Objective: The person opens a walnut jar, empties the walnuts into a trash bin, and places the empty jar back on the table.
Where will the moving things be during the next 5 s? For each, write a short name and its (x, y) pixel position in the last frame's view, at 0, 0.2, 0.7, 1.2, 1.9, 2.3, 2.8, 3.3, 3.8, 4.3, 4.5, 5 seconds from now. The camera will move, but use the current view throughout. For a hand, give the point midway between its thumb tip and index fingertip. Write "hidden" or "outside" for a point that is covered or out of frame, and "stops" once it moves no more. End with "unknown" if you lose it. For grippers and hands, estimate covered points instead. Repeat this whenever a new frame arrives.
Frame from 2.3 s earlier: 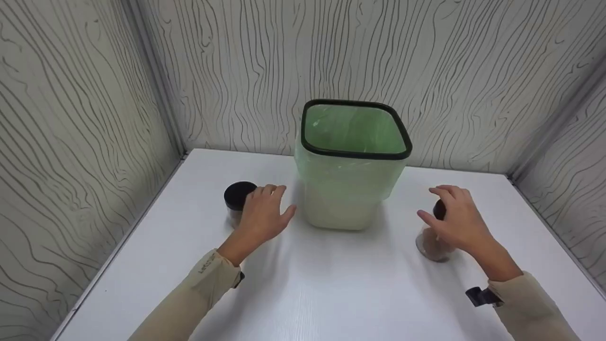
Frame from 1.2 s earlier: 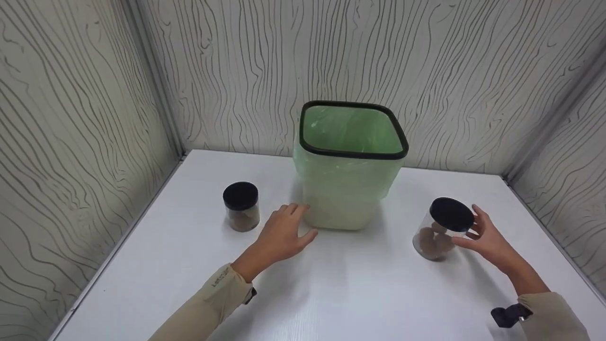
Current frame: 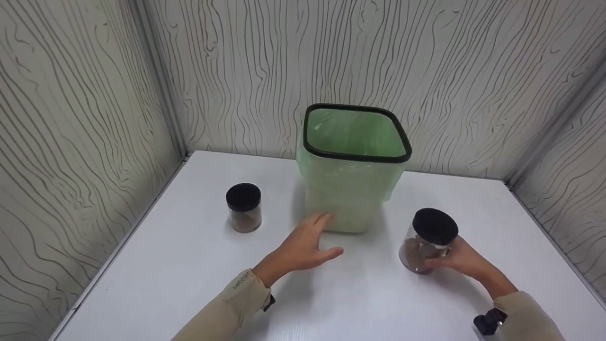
large clear plastic jar: (424, 246) (416, 250) (397, 255) (378, 261) (369, 266) (367, 267) (364, 266) (362, 267) (360, 262) (357, 256) stops
large black jar lid: (436, 225) (422, 228) (393, 232) (365, 237) (350, 241) (347, 242) (343, 241) (340, 242) (340, 240) (340, 235) stops
bunch of walnuts: (418, 255) (412, 258) (398, 264) (384, 266) (375, 270) (372, 272) (369, 273) (368, 274) (365, 269) (363, 264) stops
left hand: (345, 239) (347, 238) (351, 236) (359, 244) (364, 248) (364, 246) (361, 246) (359, 249) (358, 244) (356, 239) stops
right hand: (431, 255) (422, 258) (400, 258) (384, 263) (370, 269) stops

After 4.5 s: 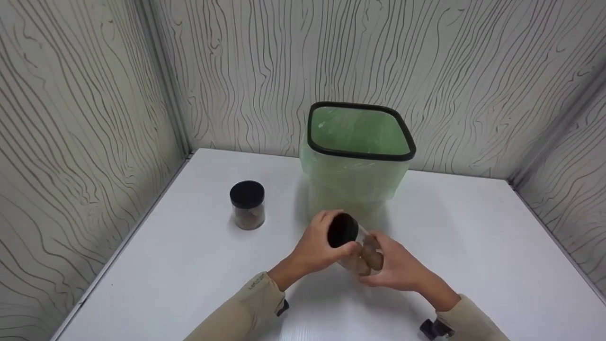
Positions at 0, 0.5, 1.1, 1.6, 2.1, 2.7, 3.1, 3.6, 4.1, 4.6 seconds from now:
large clear plastic jar: (360, 253) (361, 252) (365, 262) (364, 258) (362, 253) (362, 249) (367, 252) (370, 264) (367, 256) (364, 250)
bunch of walnuts: (366, 259) (367, 259) (373, 268) (370, 264) (370, 258) (370, 254) (373, 258) (376, 268) (375, 263) (371, 256)
left hand: (358, 235) (357, 233) (359, 246) (359, 243) (357, 239) (357, 233) (356, 238) (362, 248) (361, 243) (358, 236)

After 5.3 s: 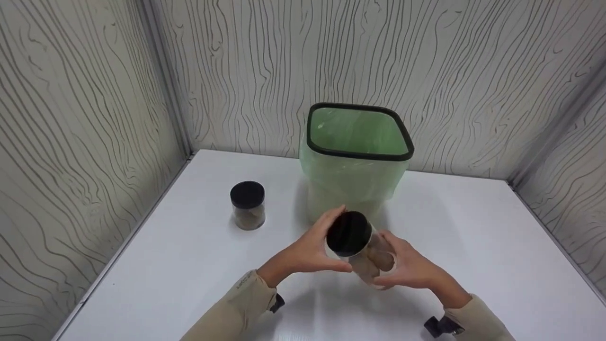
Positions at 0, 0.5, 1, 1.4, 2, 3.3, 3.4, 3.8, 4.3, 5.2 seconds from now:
large clear plastic jar: (369, 258) (368, 265) (367, 259) (364, 252) (364, 244) (366, 259) (366, 259) (366, 255) (366, 249) (370, 245)

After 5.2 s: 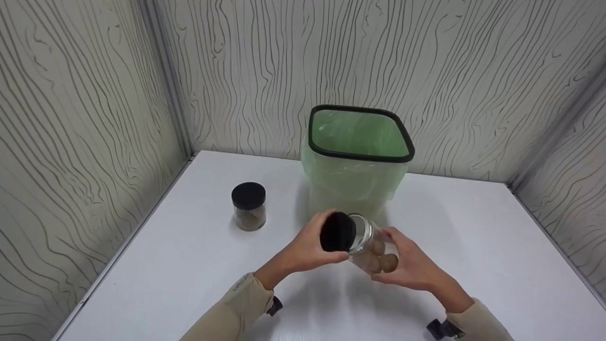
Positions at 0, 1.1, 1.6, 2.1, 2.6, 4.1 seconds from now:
large black jar lid: (338, 233) (313, 234) (308, 234) (304, 239) (302, 242) (301, 243)
left hand: (351, 239) (323, 243) (317, 244) (313, 250) (311, 253) (310, 254)

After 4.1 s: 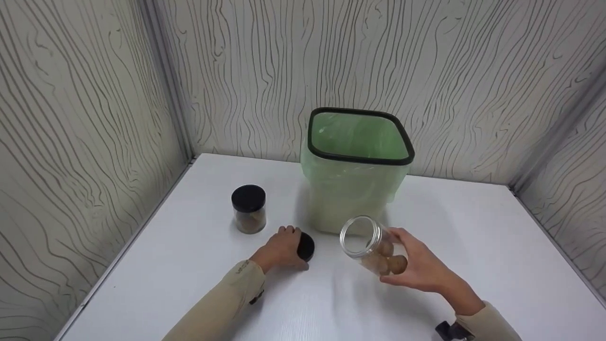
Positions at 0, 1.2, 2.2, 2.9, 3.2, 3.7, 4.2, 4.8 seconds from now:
large clear plastic jar: (372, 247) (372, 250) (375, 245) (389, 229) (397, 219) (414, 194) (429, 170) (432, 145)
bunch of walnuts: (387, 260) (387, 262) (390, 258) (403, 243) (410, 232) (426, 210) (436, 185) (439, 160)
left hand: (311, 257) (303, 181) (322, 144) stops
right hand: (386, 264) (385, 265) (388, 262) (403, 247) (410, 237) (428, 214) (442, 192) (447, 170)

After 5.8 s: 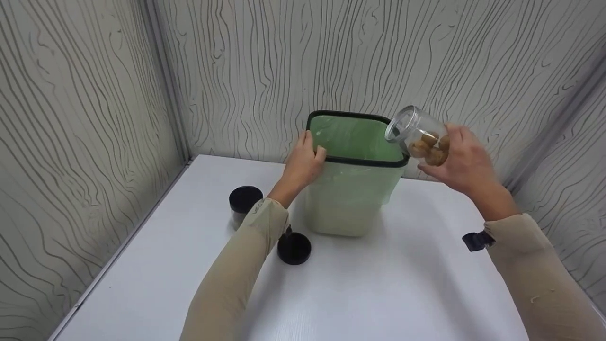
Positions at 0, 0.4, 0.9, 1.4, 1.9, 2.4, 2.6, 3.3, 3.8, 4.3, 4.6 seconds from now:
large clear plastic jar: (420, 136) (417, 135) (416, 135) (414, 135) (413, 136) (412, 137) (410, 136) (402, 136) (404, 136) (407, 131) (412, 128)
bunch of walnuts: (430, 148) (427, 145) (426, 145) (425, 144) (424, 144) (411, 145) (405, 147) (392, 143) hidden hidden hidden
right hand: (440, 156) (439, 155) (438, 152) (436, 150) (435, 149) (434, 146) (432, 142) (428, 136) (432, 133) (431, 137) (435, 135)

